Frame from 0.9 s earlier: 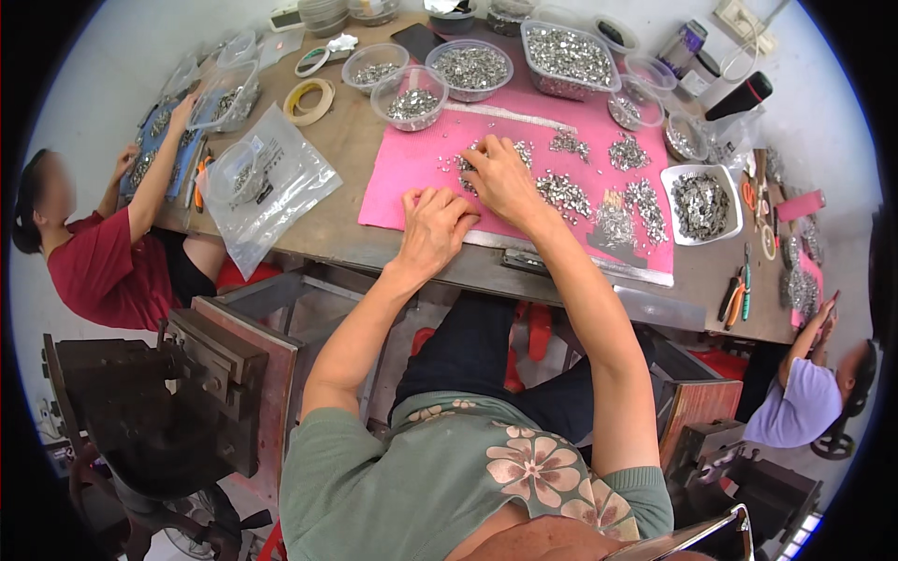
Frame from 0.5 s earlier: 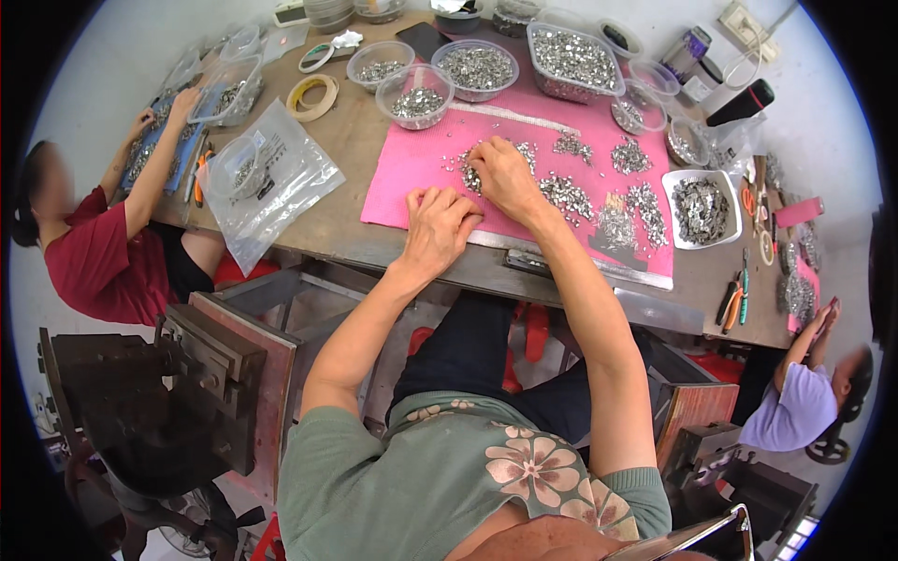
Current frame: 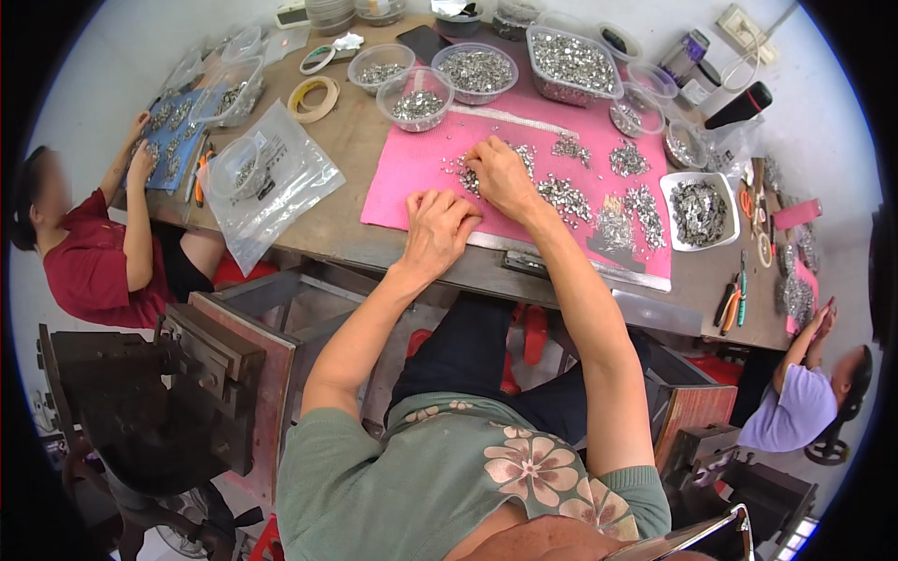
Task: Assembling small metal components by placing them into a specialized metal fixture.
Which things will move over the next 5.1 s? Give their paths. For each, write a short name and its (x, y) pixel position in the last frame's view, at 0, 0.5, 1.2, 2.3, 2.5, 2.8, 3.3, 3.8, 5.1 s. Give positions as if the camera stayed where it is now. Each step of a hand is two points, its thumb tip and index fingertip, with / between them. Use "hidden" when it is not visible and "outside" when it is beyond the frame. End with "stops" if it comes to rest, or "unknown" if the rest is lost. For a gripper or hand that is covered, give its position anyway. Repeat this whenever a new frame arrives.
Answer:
left hand: (477, 218)/(474, 214) (497, 226)/(496, 223) (536, 261)/(536, 256) (530, 273)/(538, 249) (531, 273)/(538, 252) (467, 192)/(467, 184) (440, 156)/(435, 151) (476, 184)/(473, 180) (546, 273)/(549, 265)
right hand: (470, 163)/(470, 160) (558, 232)/(559, 231) (559, 240)/(564, 237) (548, 274)/(552, 267) (554, 263)/(556, 257) (552, 239)/(562, 237) (564, 248)/(566, 245) (564, 271)/(567, 266) (585, 264)/(587, 260)

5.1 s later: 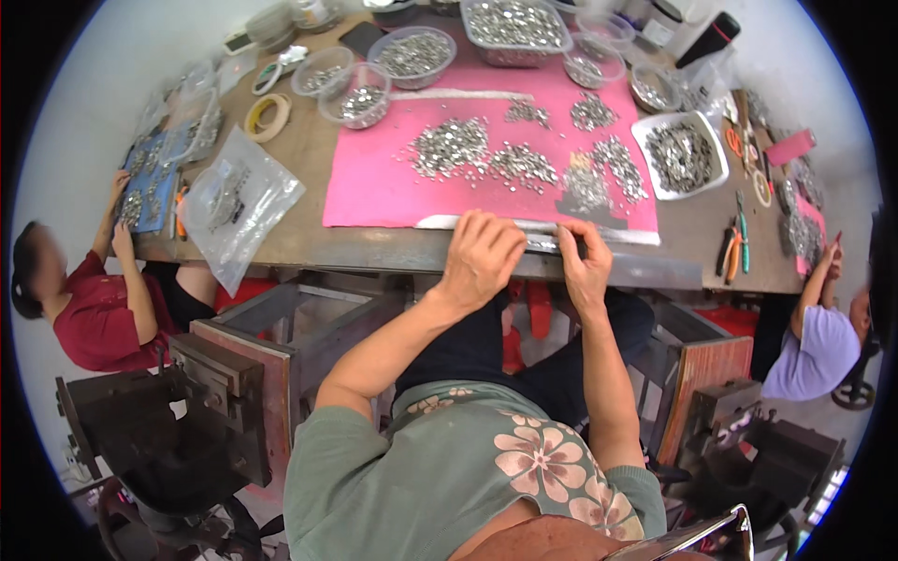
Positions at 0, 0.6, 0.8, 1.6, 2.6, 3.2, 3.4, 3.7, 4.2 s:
left hand: (518, 247)/(518, 237) (428, 159)/(422, 145) (427, 158)/(421, 151) (404, 141)/(403, 143) (486, 205)/(487, 201) (512, 228)/(512, 224) (523, 238)/(522, 232) (527, 242)/(527, 237) (521, 246)/(526, 239)
right hand: (561, 230)/(562, 226) (452, 153)/(442, 140) (437, 146)/(429, 133) (424, 147)/(429, 140) (535, 206)/(540, 203) (535, 204)/(539, 196) (546, 212)/(549, 208) (553, 235)/(554, 231) (550, 238)/(550, 235)

